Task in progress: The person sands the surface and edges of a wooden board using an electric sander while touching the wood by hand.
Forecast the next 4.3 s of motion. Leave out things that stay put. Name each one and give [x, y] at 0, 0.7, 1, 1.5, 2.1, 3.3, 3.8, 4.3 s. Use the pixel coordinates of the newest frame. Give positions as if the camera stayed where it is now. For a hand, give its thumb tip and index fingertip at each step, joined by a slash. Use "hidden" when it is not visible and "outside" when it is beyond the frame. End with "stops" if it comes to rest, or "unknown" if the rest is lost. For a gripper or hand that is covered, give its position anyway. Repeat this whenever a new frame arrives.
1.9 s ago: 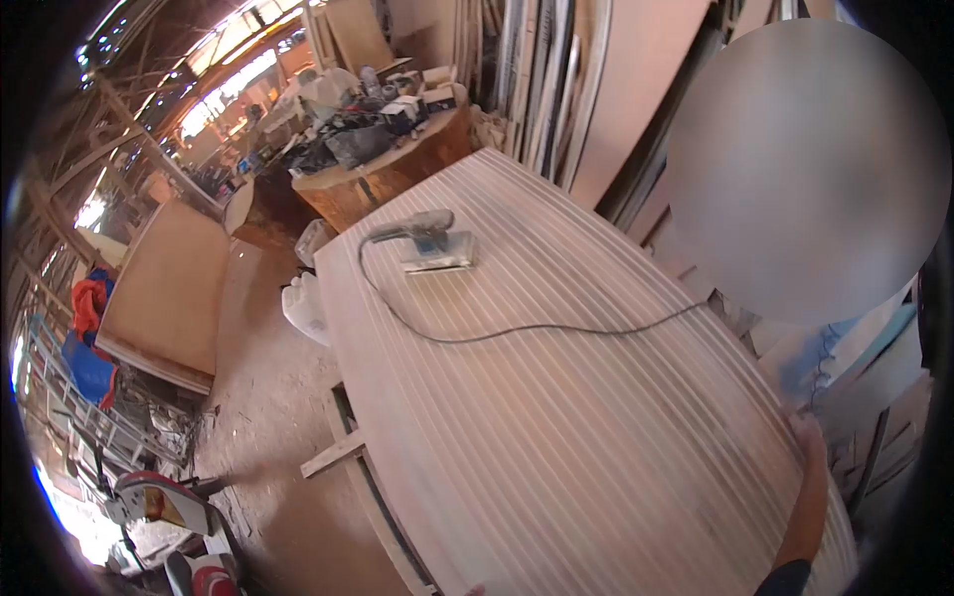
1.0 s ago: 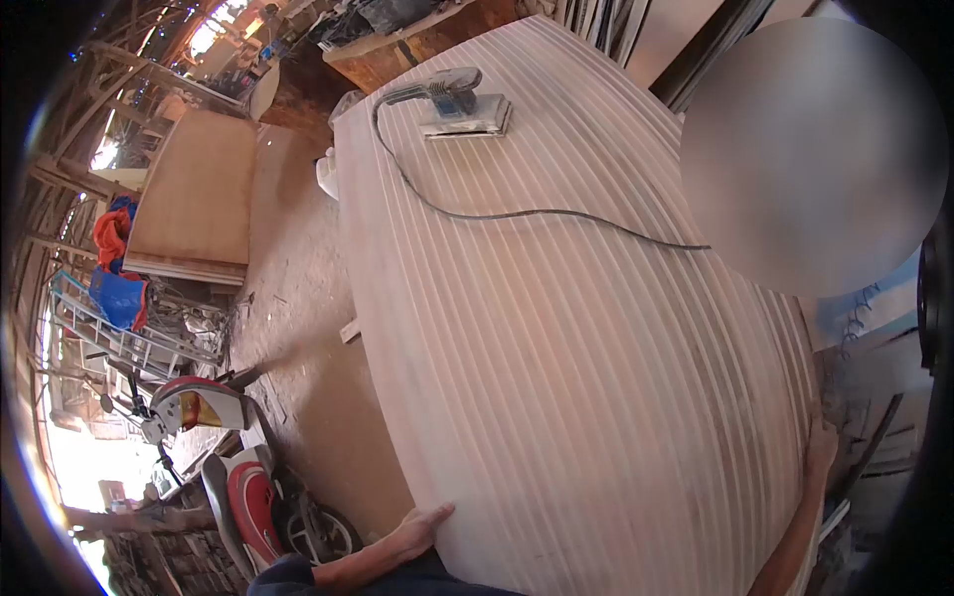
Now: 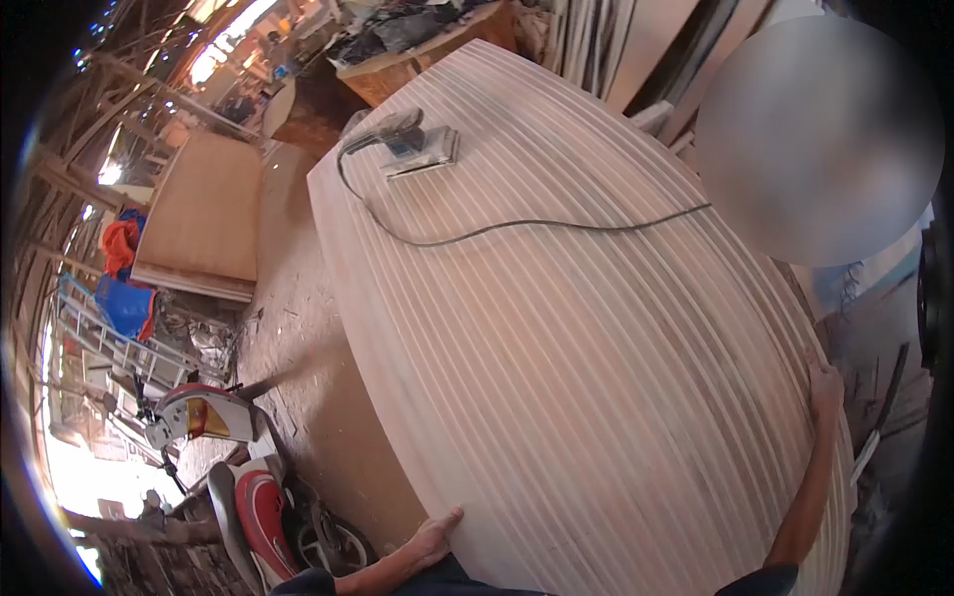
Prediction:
large grooved wooden board: [574, 350] [641, 441] [609, 350] stops
corded electric sander: [410, 145] [410, 145] [410, 145] [410, 145] [410, 145] [350, 179] [162, 401] [216, 500]
left hand: [460, 508]/[470, 511] [479, 537]/[482, 534] [483, 533]/[487, 528] [330, 501]/[347, 497] [286, 501]/[297, 499] [249, 229]/[259, 225] [257, 331]/[278, 357] [262, 407]/[279, 408]
right hand: [813, 346]/[819, 375] [826, 337]/[834, 359] [806, 360]/[835, 364] [342, 578]/[354, 570] outside [312, 179]/[312, 191] [141, 362]/[150, 367] [200, 476]/[209, 480]

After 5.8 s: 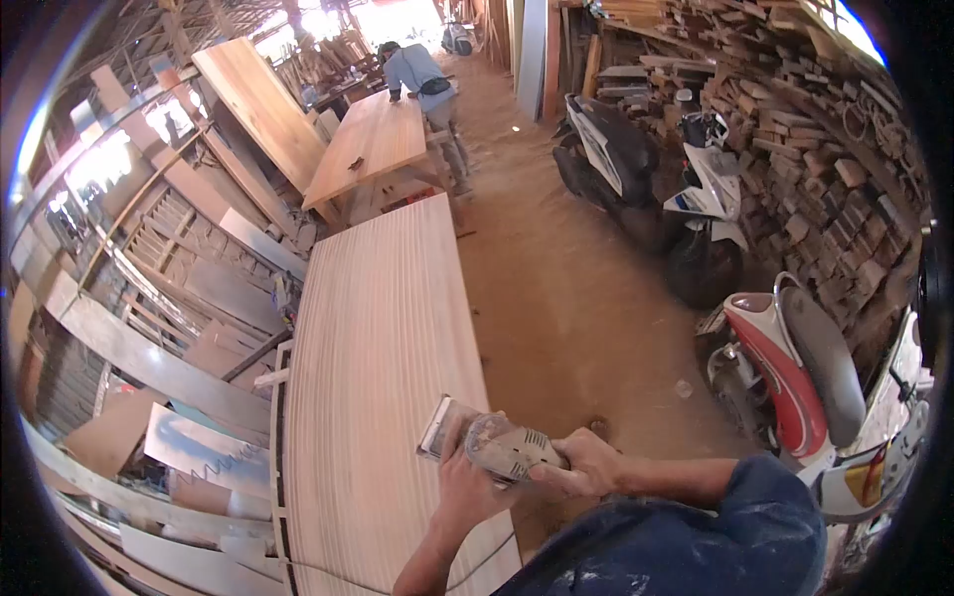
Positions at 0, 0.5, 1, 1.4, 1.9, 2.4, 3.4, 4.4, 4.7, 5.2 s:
corded electric sander: [489, 444] [520, 262] [498, 255] [475, 218] [462, 189] [464, 188] [466, 181] [471, 178] [465, 175] [471, 189]
left hand: [534, 477]/[517, 432] [527, 289]/[522, 258] [444, 238]/[437, 230] [441, 198]/[438, 192] unknown
right hand: [531, 480]/[538, 463] [528, 263]/[540, 241] [499, 266]/[512, 264] [483, 240]/[496, 239] [470, 196]/[481, 199] [469, 194]/[481, 198] [469, 194]/[481, 193] [470, 200]/[483, 196] [464, 179]/[476, 175] [470, 199]/[483, 194]

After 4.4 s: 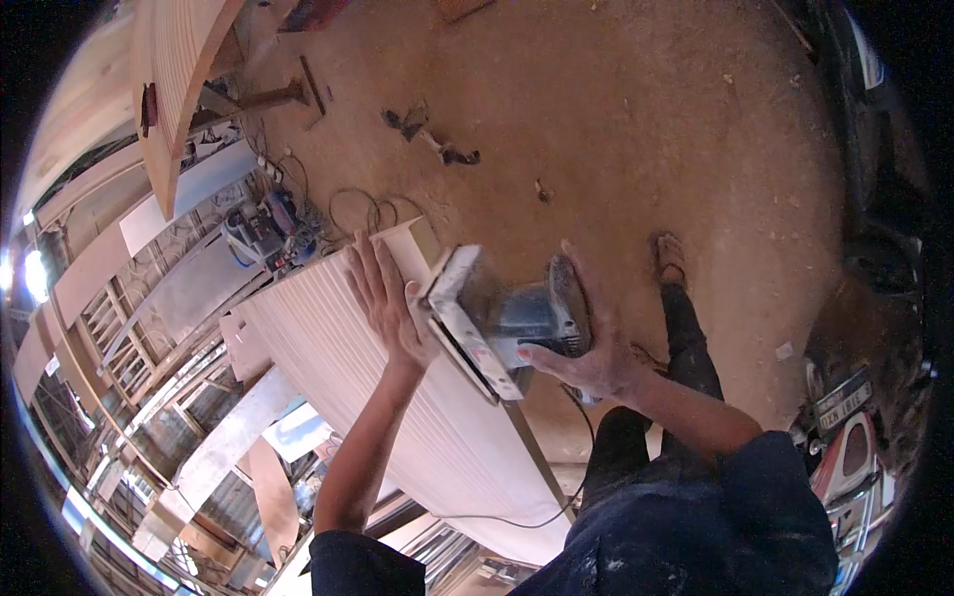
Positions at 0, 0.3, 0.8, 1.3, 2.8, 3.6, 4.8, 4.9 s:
corded electric sander: [507, 323] [440, 210] [513, 354] [569, 463] [429, 177] [559, 428] [477, 264] [505, 309]
left hand: [419, 286]/[376, 238] [424, 297]/[380, 247] [402, 280]/[375, 234] [376, 260]/[353, 222] [396, 274]/[366, 234] [373, 276]/[341, 246] stops
right hand: [522, 346]/[565, 239] [447, 232]/[501, 101] [522, 376]/[567, 265] [583, 483]/[607, 437] [468, 218]/[487, 80] [573, 455]/[600, 398] [485, 286]/[536, 174] [511, 332]/[555, 227]

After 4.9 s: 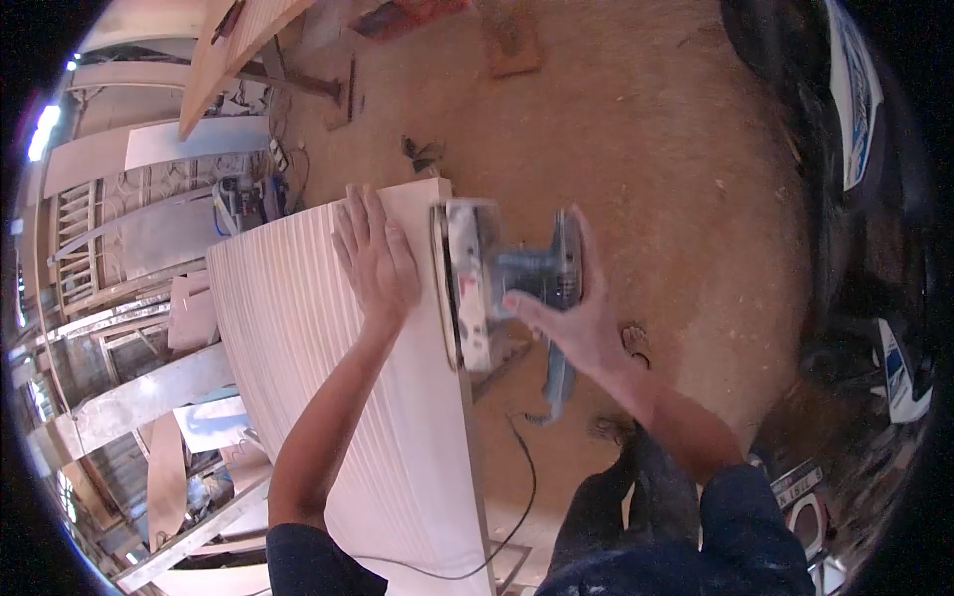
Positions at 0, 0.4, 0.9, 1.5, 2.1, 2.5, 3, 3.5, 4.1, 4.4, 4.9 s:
corded electric sander: [507, 283] [510, 304] [507, 237] [504, 263] [522, 259] [520, 422] [515, 548] [523, 427] [523, 539] [516, 570] [521, 458]
left hand: [389, 223]/[365, 190] [393, 224]/[368, 191] [397, 220]/[371, 188] [397, 222]/[373, 189] [521, 324]/[514, 208] [516, 436]/[527, 402] [515, 556]/[524, 536] [522, 430]/[538, 406] [513, 543]/[528, 528] [515, 575]/[527, 560] [515, 469]/[535, 444]
right hand: [512, 300]/[569, 223] [511, 326]/[572, 245] [511, 257]/[572, 183] [508, 295]/[571, 206] [506, 282]/[566, 196] [517, 439]/[570, 371] [516, 562]/[556, 524] [510, 455]/[570, 372] [521, 560]/[561, 522] [520, 584]/[552, 551] [522, 476]/[574, 421]

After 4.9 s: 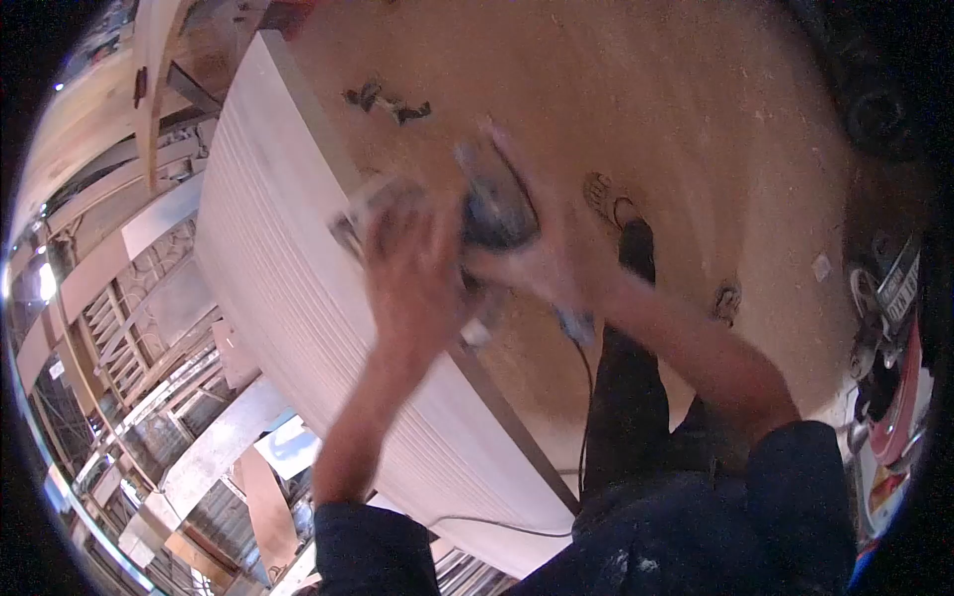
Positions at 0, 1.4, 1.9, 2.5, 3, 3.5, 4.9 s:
corded electric sander: [450, 231] [487, 296] [318, 12] [515, 352] [590, 485] [569, 426] [616, 526]
left hand: [477, 274]/[457, 196] [511, 354]/[500, 274] [331, 18]/outside [527, 375]/[515, 320] [593, 503]/[595, 469] [572, 425]/[570, 398] [616, 535]/[623, 512]
right hand: [464, 260]/[493, 134] [510, 348]/[537, 209] outside [521, 379]/[547, 256] [598, 510]/[628, 443] [575, 455]/[597, 369] [621, 544]/[648, 495]

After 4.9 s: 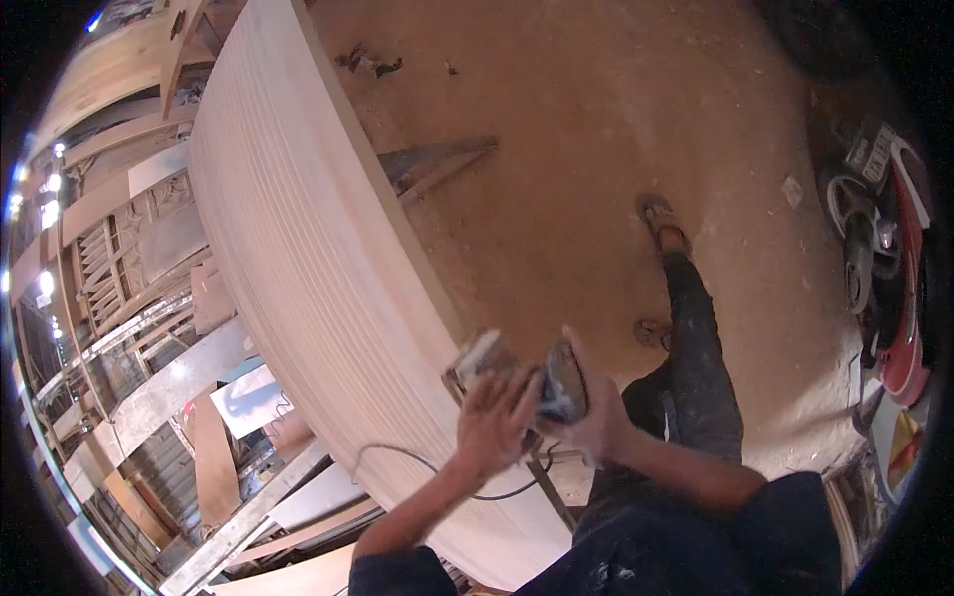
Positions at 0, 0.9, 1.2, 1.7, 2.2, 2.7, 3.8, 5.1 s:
corded electric sander: [525, 390] [543, 407] [504, 365] [346, 57] [353, 51] [507, 377] [504, 399] [586, 525]
left hand: [534, 427]/[535, 369] [546, 444]/[550, 396] [377, 301]/[343, 262] [312, 169]/[296, 149] [313, 168]/[296, 145] [309, 168]/[287, 146] [473, 455]/[450, 428] [484, 455]/[461, 430]
right hand: [533, 423]/[565, 326] [555, 441]/[583, 356] [523, 408]/[554, 305] [332, 45]/outside [341, 46]/outside [519, 410]/[551, 309] [511, 422]/[531, 327] [590, 536]/[618, 484]

